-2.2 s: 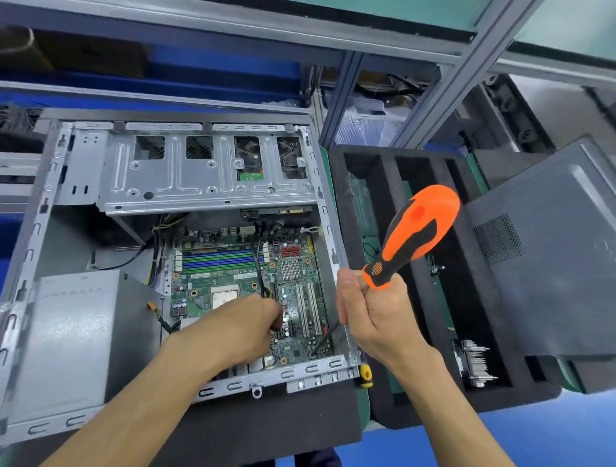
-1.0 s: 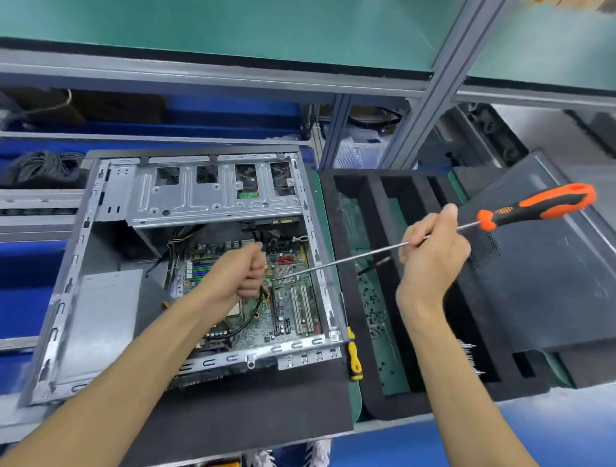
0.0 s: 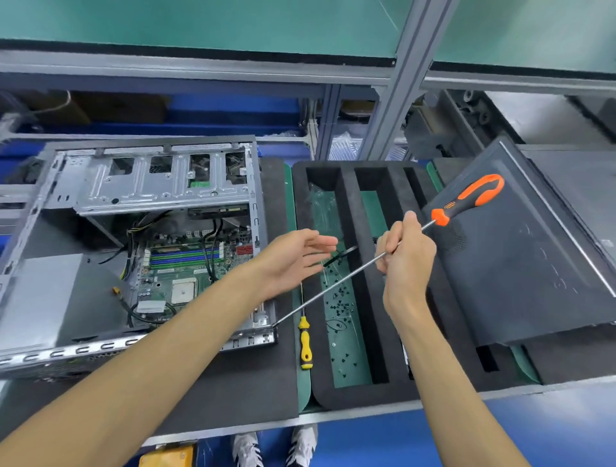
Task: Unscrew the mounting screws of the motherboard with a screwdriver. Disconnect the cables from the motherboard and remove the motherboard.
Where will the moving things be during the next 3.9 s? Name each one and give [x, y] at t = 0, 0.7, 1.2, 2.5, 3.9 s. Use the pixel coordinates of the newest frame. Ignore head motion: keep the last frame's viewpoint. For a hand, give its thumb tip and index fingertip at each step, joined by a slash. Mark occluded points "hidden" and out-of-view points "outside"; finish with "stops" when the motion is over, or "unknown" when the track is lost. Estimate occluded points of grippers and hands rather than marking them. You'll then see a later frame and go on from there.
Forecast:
orange and black long screwdriver: [414, 234] [290, 213] [252, 272] [314, 290] [267, 327]
left hand: [315, 236]/[337, 244] [161, 206]/[189, 213] [247, 190]/[253, 207] [310, 242]/[314, 245] [193, 246]/[195, 240]
right hand: [405, 216]/[390, 254] [311, 169]/[289, 171] [275, 229]/[259, 203] [312, 262]/[319, 278] [229, 219]/[236, 196]

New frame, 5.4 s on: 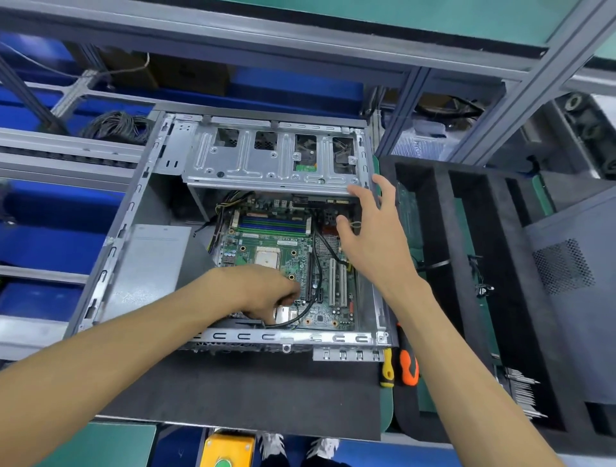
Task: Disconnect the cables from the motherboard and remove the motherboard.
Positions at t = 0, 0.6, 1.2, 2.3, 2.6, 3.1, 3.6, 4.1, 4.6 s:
green motherboard: [287, 266] [288, 253] [289, 253] [278, 261] [279, 260] [282, 258] [281, 249] stops
black cable with orange connector: [313, 297] [313, 297] hidden [296, 287] [294, 285] [296, 276] [280, 303] hidden hidden
left hand: [272, 317]/[283, 303] [294, 282]/[286, 277] [295, 279]/[290, 274] [279, 299]/[293, 289] [277, 301]/[285, 292] [273, 296]/[273, 296] [292, 277]/[294, 264] [295, 275]/[300, 252] [274, 291]/[289, 260]
right hand: [342, 215]/[352, 187] [341, 212]/[349, 190] [291, 298]/[296, 260] [307, 285]/[320, 293] [306, 281]/[311, 288] [295, 254]/[306, 273] [290, 293]/[311, 298] [287, 290]/[293, 243] [295, 295]/[300, 248]

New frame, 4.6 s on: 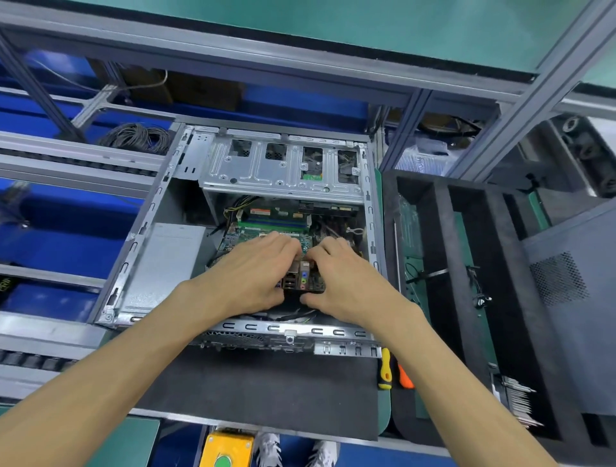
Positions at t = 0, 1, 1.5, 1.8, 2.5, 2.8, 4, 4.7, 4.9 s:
green motherboard: [287, 252] [283, 262] [290, 270] [291, 270] [282, 267] [279, 269] [279, 265] [284, 259] [285, 254]
left hand: [280, 290]/[295, 261] [272, 290]/[292, 265] [277, 300]/[293, 277] [282, 304]/[298, 274] [286, 304]/[294, 270] [248, 241]/[262, 233] [191, 275]/[201, 278] [279, 291]/[303, 255] [264, 277]/[288, 247]
right hand: [299, 294]/[305, 251] [345, 287]/[335, 242] [365, 273]/[362, 247] [356, 271]/[369, 290] [283, 311]/[290, 264] [291, 309]/[298, 278] [293, 305]/[314, 283] [292, 300]/[307, 267] [324, 271]/[323, 245]

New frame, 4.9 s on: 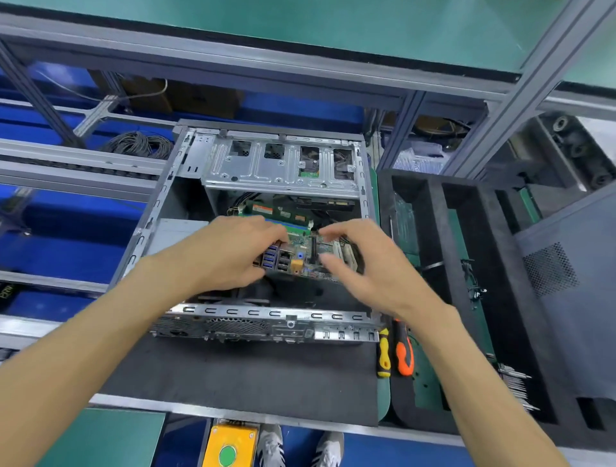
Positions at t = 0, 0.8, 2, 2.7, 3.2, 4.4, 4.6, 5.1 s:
green motherboard: [285, 246] [280, 229] [251, 209] [238, 229] [226, 229] [221, 228] [223, 223] [225, 225]
black cable with orange connector: hidden hidden [261, 269] [261, 269] [261, 269] [261, 269] [261, 269] [325, 240]
left hand: [265, 267]/[287, 239] [268, 245]/[295, 219] [239, 216]/[234, 184] [210, 245]/[211, 210] [203, 249]/[204, 213] [202, 247]/[204, 210] [203, 246]/[207, 205] [205, 244]/[210, 208]
right hand: [321, 257]/[321, 235] [345, 250]/[350, 266] [363, 206]/[339, 247] [335, 239]/[331, 247] [330, 232]/[319, 239] [333, 220]/[337, 229] [336, 206]/[340, 221] [344, 211]/[346, 222]

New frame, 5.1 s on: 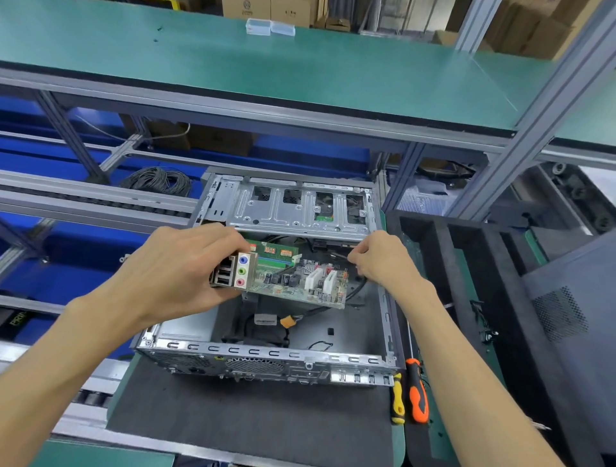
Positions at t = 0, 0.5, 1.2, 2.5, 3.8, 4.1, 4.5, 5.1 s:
green motherboard: [253, 270] [254, 264] [257, 265] [254, 310] [266, 317] [261, 318] stops
black cable with orange connector: [351, 294] [365, 287] [375, 286] hidden hidden hidden hidden hidden
left hand: [234, 287]/[242, 255] [236, 282]/[240, 252] [243, 281]/[243, 252] [232, 350]/[238, 325] [350, 259]/[352, 265] [345, 262]/[342, 264] [346, 261]/[338, 265] [349, 256]/[336, 262]
right hand: [358, 254]/[359, 264] [366, 250]/[363, 259] [371, 242]/[362, 241] [344, 294]/[342, 291] [340, 284]/[334, 280] [340, 288]/[341, 285] stops

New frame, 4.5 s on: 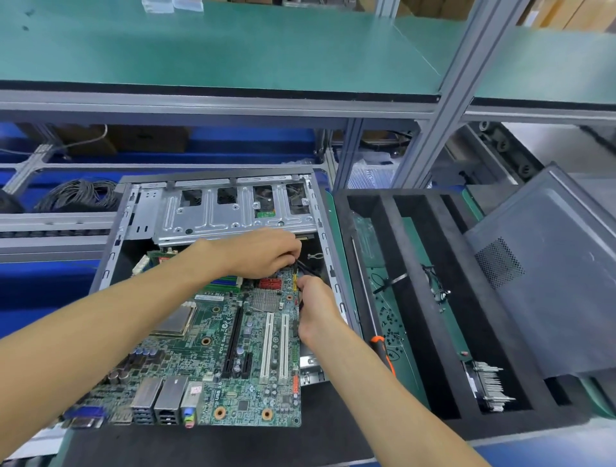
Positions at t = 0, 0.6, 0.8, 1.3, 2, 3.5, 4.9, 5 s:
green motherboard: [214, 335] [213, 337] [213, 335] [214, 336] [199, 335] [120, 316] [94, 367] [93, 368]
left hand: [295, 256]/[287, 262] [297, 251]/[283, 260] [298, 247]/[286, 259] [299, 245]/[298, 246] [158, 272]/[112, 309] [74, 252]/[50, 234] [39, 309]/[48, 262] [36, 309]/[47, 261]
right hand: [293, 287]/[290, 282] [292, 286]/[292, 281] [292, 284]/[292, 280] [293, 284]/[296, 280] [294, 272]/[302, 275] [284, 220]/[277, 259] [248, 281]/[240, 264] [245, 286]/[237, 268]

